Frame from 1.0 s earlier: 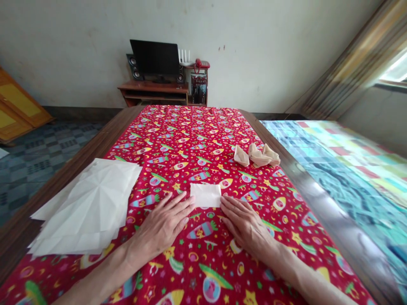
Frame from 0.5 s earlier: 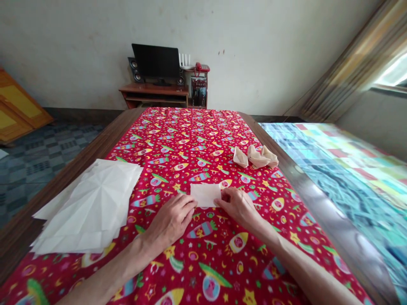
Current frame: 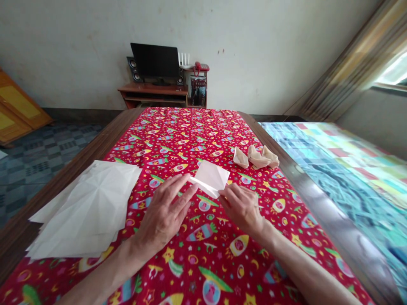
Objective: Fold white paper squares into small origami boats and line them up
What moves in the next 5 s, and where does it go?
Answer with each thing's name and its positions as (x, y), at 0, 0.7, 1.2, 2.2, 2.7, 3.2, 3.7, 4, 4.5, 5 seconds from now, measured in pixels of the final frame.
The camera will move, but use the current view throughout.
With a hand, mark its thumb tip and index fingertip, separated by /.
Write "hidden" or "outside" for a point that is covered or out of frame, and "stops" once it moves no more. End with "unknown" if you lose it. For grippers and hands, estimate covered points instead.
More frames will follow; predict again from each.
white folded paper sheet: (209, 180) (204, 192) (204, 192) (204, 192) (205, 191) (204, 192) (202, 194) (201, 195) (204, 192) (206, 205)
left hand: (186, 201)/(199, 186) (197, 206)/(196, 213) (195, 202)/(192, 210) (194, 202)/(197, 194) (195, 208)/(207, 202) (187, 219)/(208, 206) (168, 230)/(194, 212) (166, 222)/(185, 212) (194, 216)/(207, 207) (188, 203)/(201, 199)
right hand: (221, 194)/(221, 199) (218, 217)/(211, 211) (218, 221)/(210, 210) (217, 217)/(210, 210) (217, 216)/(211, 210) (214, 217)/(209, 209) (213, 215)/(209, 208) (213, 215)/(209, 209) (228, 196)/(216, 186) (218, 225)/(211, 222)

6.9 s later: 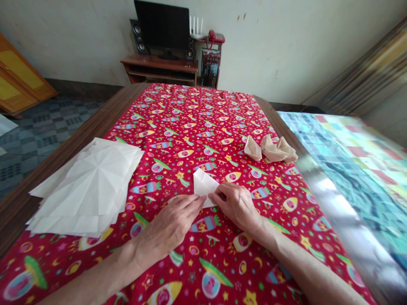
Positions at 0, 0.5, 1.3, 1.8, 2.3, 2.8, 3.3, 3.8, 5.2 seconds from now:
white folded paper sheet: (205, 187) (209, 187) (210, 190) (210, 193) stops
left hand: (191, 215)/(208, 204) (190, 216)/(207, 204) (203, 205)/(205, 206) (204, 198)/(212, 177) (204, 198)/(216, 175) (205, 197)/(211, 180) (205, 197)/(213, 179) (204, 198)/(213, 179) (204, 197)/(214, 174)
right hand: (212, 193)/(219, 199) (210, 229)/(204, 206) (227, 210)/(223, 207) (223, 200)/(229, 193) (227, 200)/(226, 194) (226, 202)/(224, 185) (228, 201)/(222, 190) (227, 201)/(225, 193) (223, 202)/(226, 203)

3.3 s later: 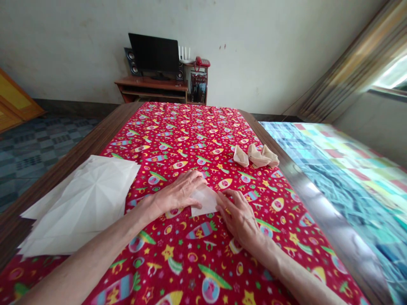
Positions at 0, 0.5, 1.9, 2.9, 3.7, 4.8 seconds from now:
white folded paper sheet: (205, 202) (205, 201) (205, 201) (203, 197) (202, 191) (204, 196)
left hand: (200, 204)/(206, 187) (200, 206)/(207, 186) (199, 205)/(208, 182) (191, 193)/(194, 196) (207, 223)/(214, 202) (196, 197)/(195, 186)
right hand: (222, 206)/(216, 196) (221, 206)/(219, 199) (217, 208)/(220, 208) (219, 197)/(214, 199) (216, 215)/(209, 203) (215, 199)/(216, 181)

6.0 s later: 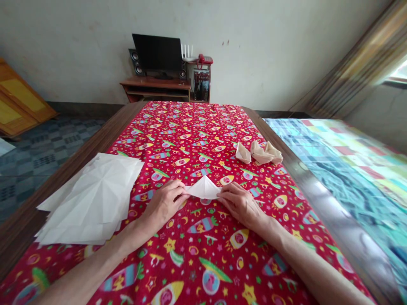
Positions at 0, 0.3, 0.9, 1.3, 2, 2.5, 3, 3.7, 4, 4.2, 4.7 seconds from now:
white folded paper sheet: (204, 189) (204, 188) (204, 188) (205, 185) (205, 186) (202, 187) (202, 185) (203, 182) (199, 175) (193, 178) (202, 188)
left hand: (187, 194)/(187, 198) (187, 188)/(182, 194) (187, 186)/(189, 185) (210, 208)/(217, 191) (196, 209)/(205, 193) (187, 198)/(194, 188) (194, 193)/(202, 185) (195, 189)/(200, 182) (196, 183)/(188, 165) (200, 182)/(201, 175) (192, 185)/(199, 171)
right hand: (221, 198)/(218, 200) (221, 190)/(225, 198) (220, 189)/(225, 195) (221, 189)/(226, 196) (225, 212)/(211, 198) (211, 199)/(210, 196) (210, 196)/(211, 199) (208, 192)/(208, 194) (210, 184)/(211, 189) (204, 186)/(206, 191) (210, 182)/(209, 185)

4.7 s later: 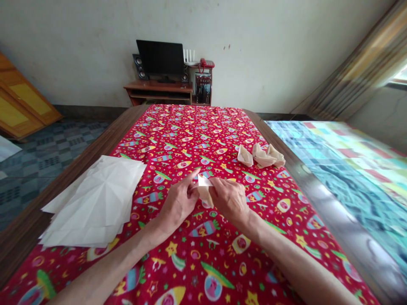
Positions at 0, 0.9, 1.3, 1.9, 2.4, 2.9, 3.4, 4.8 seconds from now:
white folded paper sheet: (204, 191) (199, 198) stops
left hand: (194, 188)/(201, 173) (190, 197)/(202, 186) (193, 200)/(201, 192) (192, 206)/(197, 203) (190, 200)/(189, 203) (191, 196)/(186, 200) (190, 196)/(193, 189) (194, 193)/(188, 199)
right hand: (212, 185)/(211, 188) (209, 196)/(206, 193) (209, 197)/(206, 194) (207, 204)/(202, 201) (205, 196)/(206, 201) (206, 194)/(209, 198) (206, 194)/(208, 196) (216, 207)/(206, 200)

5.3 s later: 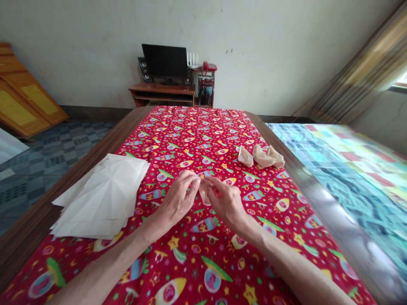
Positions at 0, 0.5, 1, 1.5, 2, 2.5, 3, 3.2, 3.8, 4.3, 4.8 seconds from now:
left hand: (199, 181)/(201, 184) (194, 188)/(198, 176) (198, 201)/(201, 197) (197, 198)/(197, 197) (197, 209)/(202, 201) (194, 202)/(197, 203) (190, 195)/(189, 200) (190, 193)/(187, 198) (195, 204)/(204, 195) (194, 208)/(201, 195) (189, 198)/(194, 190)
right hand: (209, 188)/(203, 180) (209, 190)/(210, 193) (210, 196)/(204, 198) (217, 203)/(202, 207) (211, 207)/(205, 201) (207, 200)/(204, 200) (205, 189)/(207, 193) (205, 189)/(208, 193) (204, 190)/(209, 192) (212, 198)/(203, 193) (213, 198)/(209, 195)

